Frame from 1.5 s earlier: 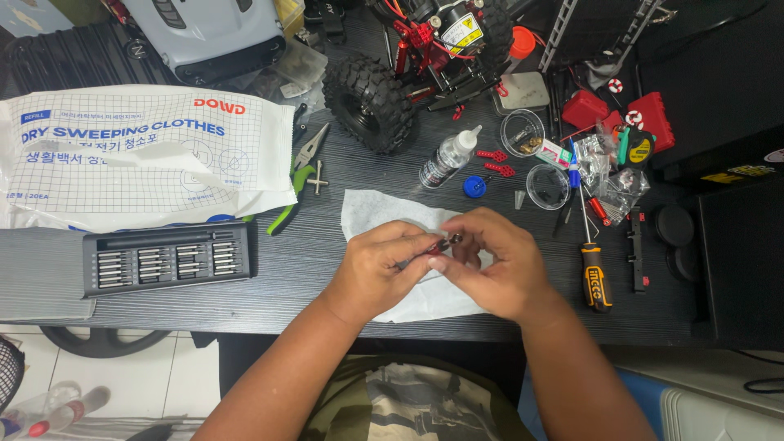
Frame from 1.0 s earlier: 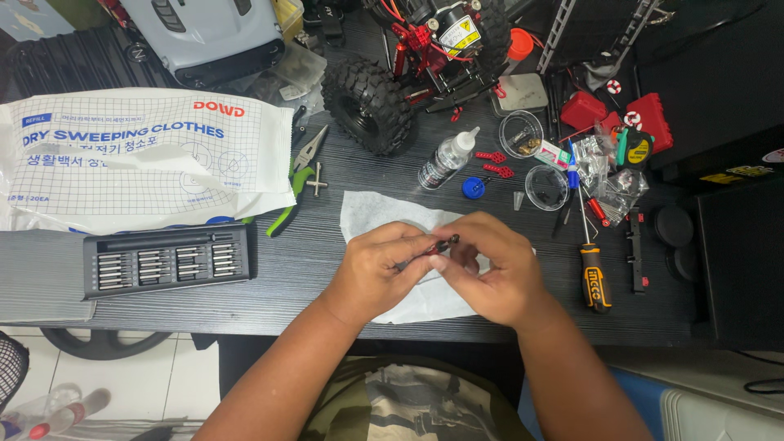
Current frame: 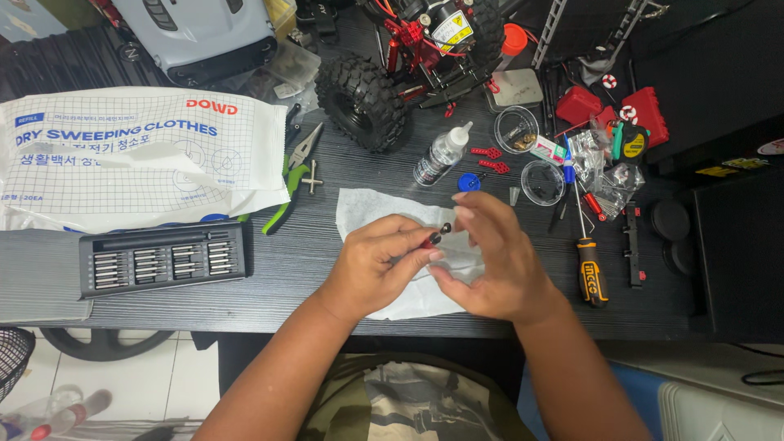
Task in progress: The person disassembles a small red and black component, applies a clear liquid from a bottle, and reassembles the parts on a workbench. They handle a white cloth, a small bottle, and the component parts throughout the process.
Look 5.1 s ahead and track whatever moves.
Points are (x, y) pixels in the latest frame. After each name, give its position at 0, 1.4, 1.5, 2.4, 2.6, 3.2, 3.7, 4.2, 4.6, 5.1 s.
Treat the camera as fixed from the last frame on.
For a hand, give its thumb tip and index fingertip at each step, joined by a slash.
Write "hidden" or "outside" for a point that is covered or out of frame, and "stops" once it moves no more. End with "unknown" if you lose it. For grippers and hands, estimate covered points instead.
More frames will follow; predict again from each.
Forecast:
right hand: (435, 269)/(465, 210) (424, 247)/(450, 221) (423, 248)/(450, 221) (421, 249)/(449, 222) (422, 249)/(449, 222) (423, 249)/(449, 223) (423, 248)/(447, 225) (424, 249)/(442, 229) (431, 249)/(450, 225) (434, 249)/(462, 220)

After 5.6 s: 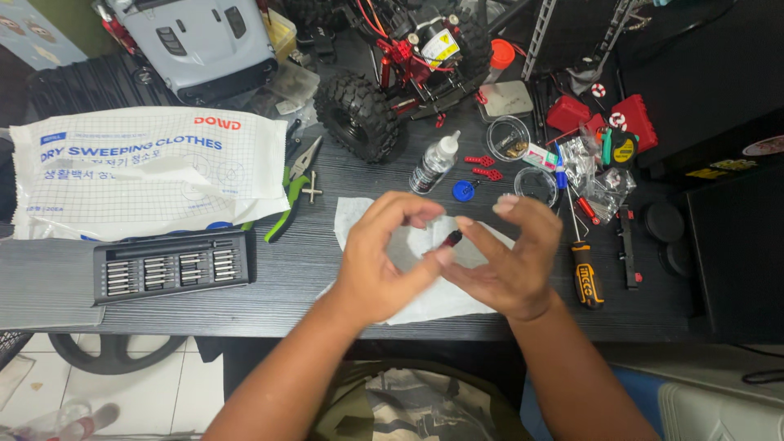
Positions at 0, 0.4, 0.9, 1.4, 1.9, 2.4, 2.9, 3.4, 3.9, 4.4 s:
small red and black shock absorber: (448, 243) (449, 240) (457, 242) (449, 238) (451, 239) (447, 241) (466, 237) (467, 233) (465, 240) (460, 238)
left hand: (443, 251)/(437, 217) (402, 231)/(416, 221) (441, 261)/(447, 230) (462, 239)/(447, 220) (463, 237)/(451, 227) (457, 237)/(446, 239) (453, 260)/(456, 226) (454, 256)/(456, 245) (449, 252)/(449, 244) (443, 248)/(442, 240)
right hand: (437, 248)/(464, 223) (435, 246)/(465, 222) (435, 252)/(469, 225) (441, 240)/(458, 223) (442, 240)/(459, 222) (441, 243)/(456, 223) (442, 247)/(486, 219) (445, 246)/(485, 210) (489, 248)/(486, 230) (483, 252)/(479, 231)

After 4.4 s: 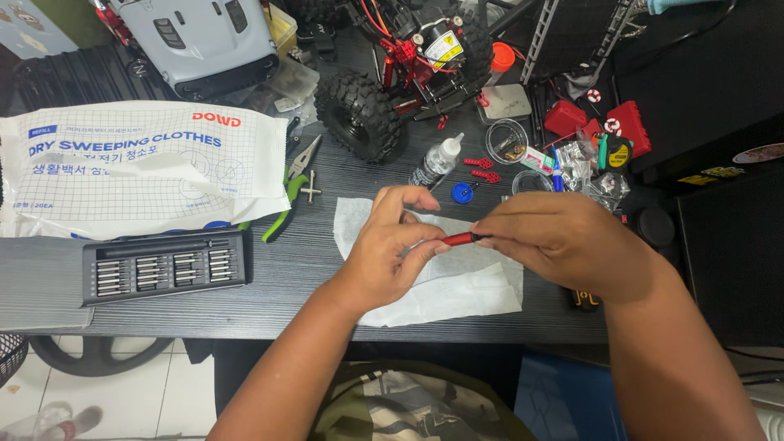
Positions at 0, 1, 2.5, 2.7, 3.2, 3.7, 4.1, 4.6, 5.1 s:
right hand: (484, 253)/(480, 232) (476, 248)/(474, 226) (477, 247)/(479, 226) (474, 257)/(473, 218) (472, 254)/(475, 230) stops

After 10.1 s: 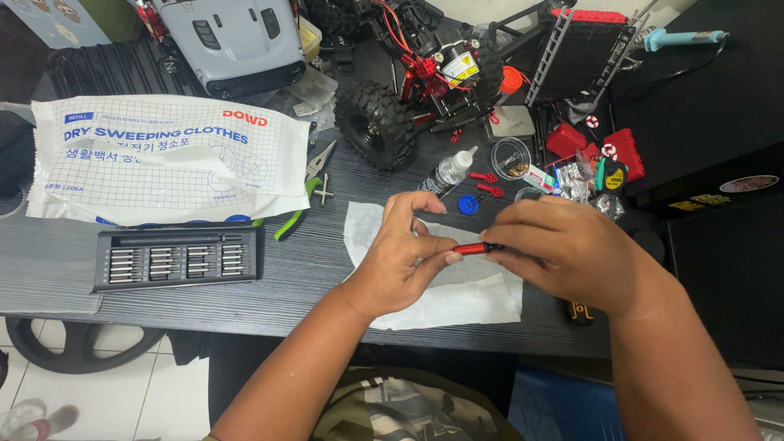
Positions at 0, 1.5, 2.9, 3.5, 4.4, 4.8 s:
left hand: (459, 262)/(458, 249) (459, 265)/(455, 251) (456, 258)/(445, 241) (447, 247)/(437, 232) (449, 246)/(439, 235) (457, 254)/(444, 232)
right hand: (493, 266)/(490, 242) (495, 261)/(490, 240) (487, 261)/(485, 231) (484, 251)/(485, 226) stops

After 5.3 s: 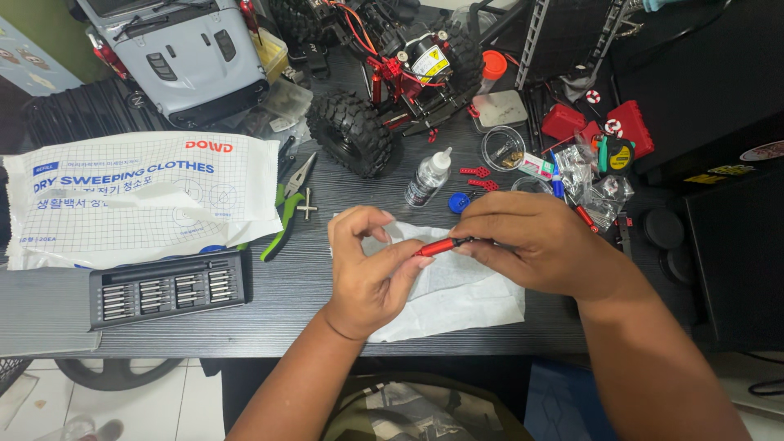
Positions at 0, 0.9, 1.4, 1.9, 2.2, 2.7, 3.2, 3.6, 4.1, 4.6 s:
left hand: (433, 259)/(423, 244) (432, 260)/(433, 256) (438, 261)/(429, 252) (435, 263)/(429, 257) (435, 263)/(429, 258) (433, 264)/(428, 256) (434, 262)/(427, 255) (427, 260)/(425, 255) (422, 258)/(428, 269) (425, 259)/(427, 260)

